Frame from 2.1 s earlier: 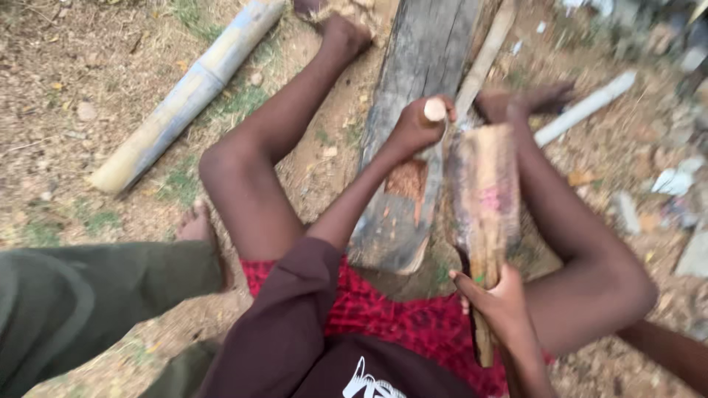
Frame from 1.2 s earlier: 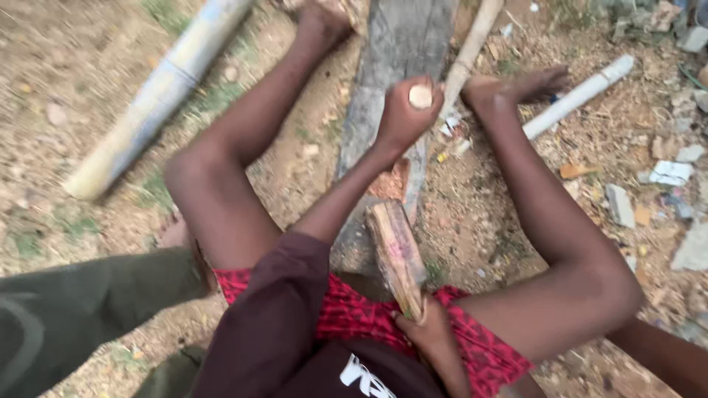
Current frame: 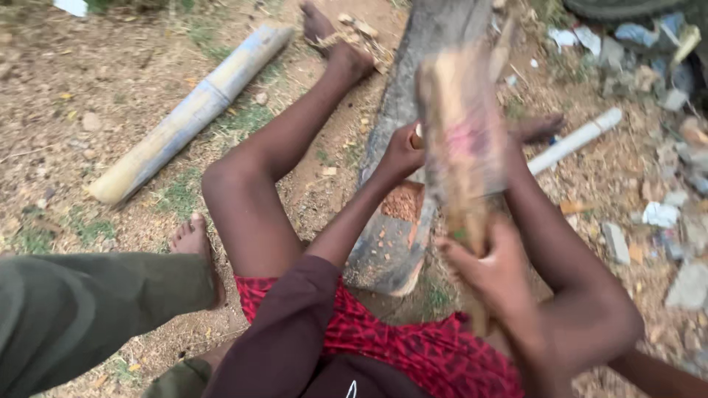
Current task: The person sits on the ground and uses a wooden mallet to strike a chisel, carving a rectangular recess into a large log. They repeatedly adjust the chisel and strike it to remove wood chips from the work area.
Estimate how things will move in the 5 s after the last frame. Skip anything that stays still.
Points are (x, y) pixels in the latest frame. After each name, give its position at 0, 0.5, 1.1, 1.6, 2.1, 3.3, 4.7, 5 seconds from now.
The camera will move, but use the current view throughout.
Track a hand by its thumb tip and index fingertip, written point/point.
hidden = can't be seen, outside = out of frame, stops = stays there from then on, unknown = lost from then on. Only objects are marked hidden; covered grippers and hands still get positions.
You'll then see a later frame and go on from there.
wooden mallet: (466, 166) (461, 178) (414, 292) (411, 298) (410, 283) (406, 286) (407, 283) (419, 284)
left hand: (438, 153)/(433, 127) (434, 144)/(432, 130) (430, 130)/(423, 135) (423, 131)/(413, 120) (422, 134)/(417, 129) (432, 132)/(415, 149) (430, 154)/(414, 130) (439, 162)/(432, 144)
right hand: (439, 240)/(456, 221) (440, 240)/(447, 228) (417, 353)/(429, 316) (415, 355)/(423, 321) (413, 340)/(415, 310) (407, 343)/(415, 310) (407, 328)/(409, 318) (414, 329)/(422, 314)

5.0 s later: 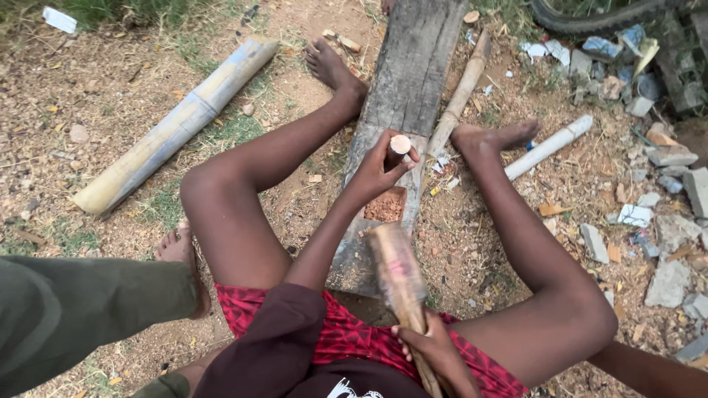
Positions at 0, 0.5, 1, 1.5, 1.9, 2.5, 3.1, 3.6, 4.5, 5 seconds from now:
wooden mallet: (400, 284) (569, 174) (588, 141) (457, 190) (560, 185) (464, 244) (375, 302) (381, 288) (392, 317) (384, 297)
chisel with round wooden handle: (397, 150) (406, 156) (400, 155) (411, 154) (414, 157) (409, 144) (396, 152) (384, 145) (385, 151) (396, 139)
left hand: (414, 164)/(406, 147) (413, 170)/(417, 142) (407, 170)/(415, 148) (410, 169)/(416, 140) (412, 170)/(419, 145) (432, 141)/(429, 129) (414, 130)/(407, 143) (414, 76)/(407, 82) (422, 80)/(415, 103) (426, 117)/(416, 133)
right hand: (397, 328)/(405, 314) (467, 261)/(482, 247) (497, 221)/(525, 195) (429, 238)/(435, 226) (467, 209)/(472, 200) (441, 301)/(445, 287) (381, 363)/(386, 349) (387, 348)/(388, 340) (391, 371)/(393, 356) (382, 354)/(387, 336)

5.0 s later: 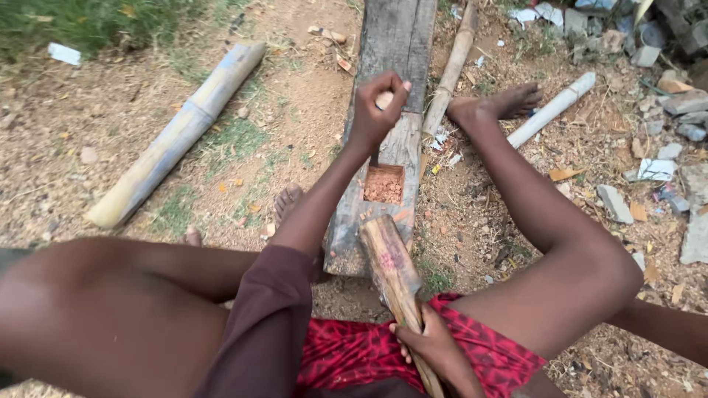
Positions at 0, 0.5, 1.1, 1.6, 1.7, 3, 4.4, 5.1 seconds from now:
wooden mallet: (392, 274) (391, 270) (467, 189) (411, 141) (420, 144) (407, 151) (464, 67) (463, 74)
chisel with round wooden handle: (382, 111) (384, 116) (384, 122) (381, 132) (385, 128) (379, 116) (375, 114) (389, 110)
left hand: (407, 84)/(400, 102) (406, 118)/(402, 110) (405, 135)/(403, 130) (404, 143)/(399, 133) (397, 143)/(403, 116) (400, 126)/(399, 120) (398, 123)/(399, 120) (407, 121)/(408, 111)
right hand: (394, 330)/(398, 314) (391, 322)/(394, 305) (431, 270)/(451, 250) (383, 223)/(402, 195) (381, 216)/(402, 193) (383, 199)/(393, 183) (461, 148)/(436, 162) (417, 163)/(398, 160)

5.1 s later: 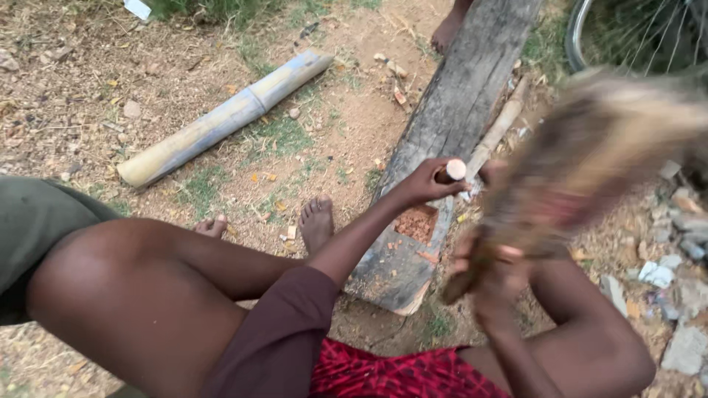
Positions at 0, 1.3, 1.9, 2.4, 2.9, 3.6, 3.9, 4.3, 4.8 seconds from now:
wooden mallet: (570, 182) (476, 207) (493, 209) (472, 218) (523, 207) (439, 343) (398, 321) (402, 331) (436, 323)
chisel with round wooden handle: (450, 172) (438, 181) (446, 175) (439, 181) (451, 180) (433, 196) (434, 166) (428, 167) (447, 184)
left hand: (468, 188)/(467, 178) (465, 195)/(467, 177) (457, 190)/(464, 164) (463, 200)/(463, 186) (469, 197)/(466, 185) (458, 202)/(455, 202) (468, 137)/(461, 143) (452, 153)/(440, 165) (472, 193)/(457, 194)
right hand: (504, 252)/(471, 235) (463, 246)/(456, 253) (451, 265)/(450, 257) (443, 271)/(447, 258) (452, 266)/(463, 244) outside/(449, 396) (425, 387)/(439, 350) (421, 389)/(438, 349) (432, 384)/(439, 365)

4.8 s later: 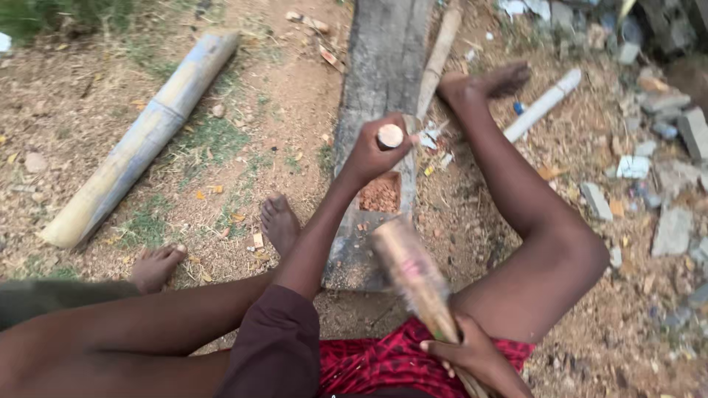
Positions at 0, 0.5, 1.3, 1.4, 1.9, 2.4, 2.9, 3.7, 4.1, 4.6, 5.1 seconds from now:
wooden mallet: (416, 282) (500, 170) (428, 165) (480, 137) (423, 189) (507, 139) (593, 179) (409, 266) (431, 249) (535, 173) (433, 130)
chisel with round wooden handle: (388, 139) (387, 134) (384, 129) (391, 127) (399, 130) (406, 133) (396, 136) (354, 119) (379, 135) (376, 135) (363, 133)
left hand: (416, 142)/(402, 147) (412, 132)/(401, 141) (411, 135)/(407, 131) (411, 134)/(406, 131) (419, 135)/(417, 123) (427, 146)/(418, 139) (419, 149)/(412, 139) (376, 94)/(367, 103) (404, 128)/(394, 140) (400, 135)/(382, 142) (395, 135)/(389, 127)
right hand: (423, 344)/(428, 321) (438, 258)/(452, 242) (415, 234)/(415, 229) (444, 230)/(452, 218) (408, 263)/(411, 245) (435, 233)/(440, 220) (489, 216)/(495, 217) (409, 317)/(406, 305) (412, 289)/(420, 288) (455, 268)/(460, 254) (425, 250)/(430, 203)

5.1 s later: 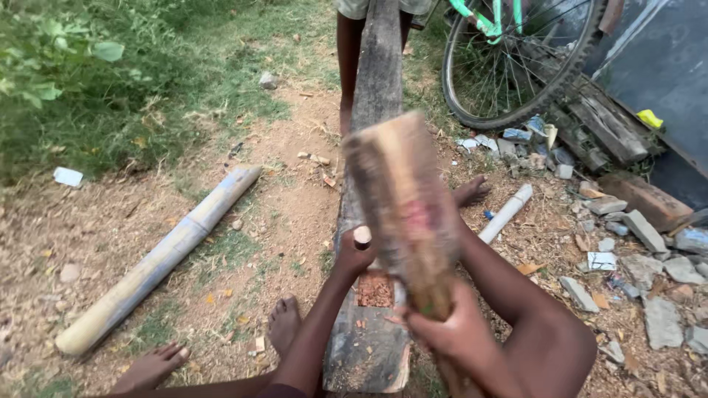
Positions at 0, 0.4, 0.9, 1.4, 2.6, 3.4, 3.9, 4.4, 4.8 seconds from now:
wooden mallet: (409, 227) (404, 249) (393, 279) (421, 241) (411, 343) (423, 359) (513, 385) outside (499, 395)
chisel with round wooden handle: (362, 239) (368, 239) (375, 240) (381, 241) (374, 179) (329, 213) (404, 232) (408, 220) (409, 216)
left hand: (387, 240)/(383, 234) (391, 240)/(388, 235) (398, 236)/(395, 235) (401, 244)/(396, 241) (379, 180)/(375, 183) (345, 195)/(342, 211) (443, 200)/(429, 230) unknown
right hand: (410, 320)/(413, 284) (398, 318)/(401, 306) (397, 342)/(402, 309) (401, 307)/(406, 300) outside/(399, 396) outside outside outside outside

